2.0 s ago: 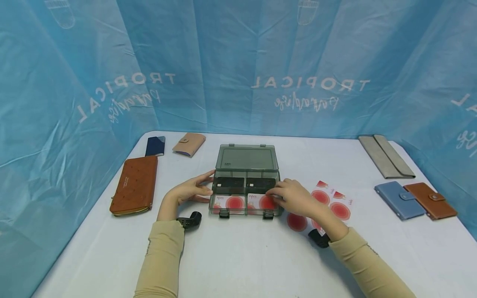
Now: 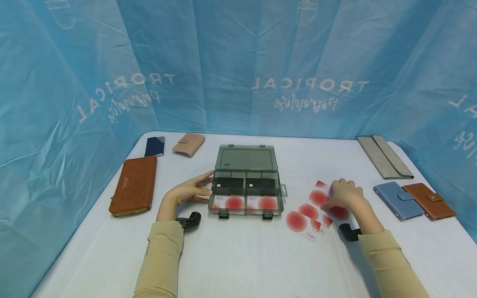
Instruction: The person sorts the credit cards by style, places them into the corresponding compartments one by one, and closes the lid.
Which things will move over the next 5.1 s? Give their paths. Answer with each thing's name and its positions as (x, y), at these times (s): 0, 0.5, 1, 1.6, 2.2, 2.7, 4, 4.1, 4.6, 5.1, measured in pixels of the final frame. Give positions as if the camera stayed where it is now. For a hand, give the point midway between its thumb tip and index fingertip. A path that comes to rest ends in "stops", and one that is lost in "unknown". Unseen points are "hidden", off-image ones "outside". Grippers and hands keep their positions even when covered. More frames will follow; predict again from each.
red and white credit card: (319, 195) (312, 189) (300, 166) (245, 184) (228, 202) stops
red and white credit card: (301, 225) (301, 225) (301, 225) (301, 225) hidden hidden (303, 213) (303, 208) (305, 188) (290, 177)
right hand: (321, 200) (312, 185) (300, 170) (249, 181) (234, 195) (234, 197) (294, 208) (295, 203) (300, 183) (286, 167)

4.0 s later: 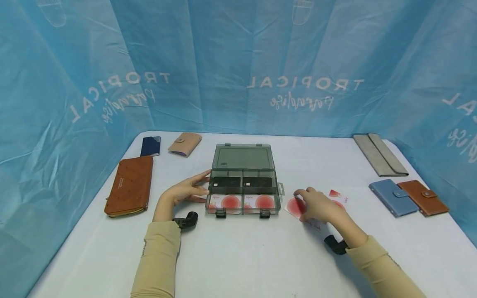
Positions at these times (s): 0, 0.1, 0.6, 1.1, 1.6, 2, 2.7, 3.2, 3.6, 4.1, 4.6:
red and white credit card: (300, 211) (300, 206) (301, 186) (287, 176) (260, 193) (259, 201) stops
red and white credit card: (314, 222) (314, 222) (314, 222) (314, 222) (314, 222) (314, 222) (314, 222) (308, 217) (307, 216) (308, 197) (266, 177)
right hand: (291, 206) (292, 202) (297, 182) (283, 165) (264, 187) (260, 197) (286, 194) (291, 208) (291, 205) (293, 182) (266, 168)

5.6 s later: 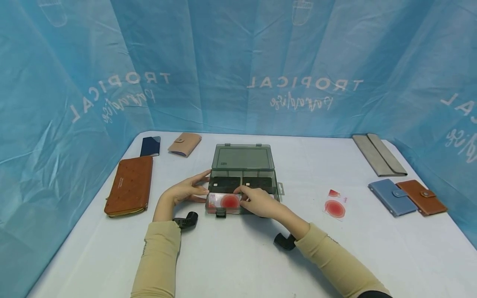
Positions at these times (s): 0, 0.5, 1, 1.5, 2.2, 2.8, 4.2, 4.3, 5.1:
red and white credit card: (335, 204) (335, 204) (335, 204) (333, 204) (301, 176) (261, 187) (258, 202) stops
left hand: (205, 181) (206, 181) (206, 181) (206, 181) (206, 181) (206, 181) (206, 181) (206, 180) (197, 167)
right hand: (232, 197) (269, 185) (320, 197) (319, 196) (297, 164) (254, 179) (268, 153) (267, 150) (260, 187)

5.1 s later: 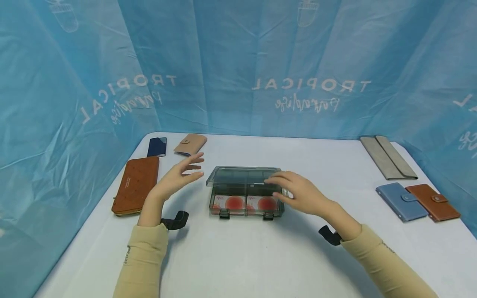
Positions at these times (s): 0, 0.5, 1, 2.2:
left hand: (201, 168) (228, 214) (228, 216) (228, 203)
right hand: (263, 189) (262, 222) (262, 221) (266, 209)

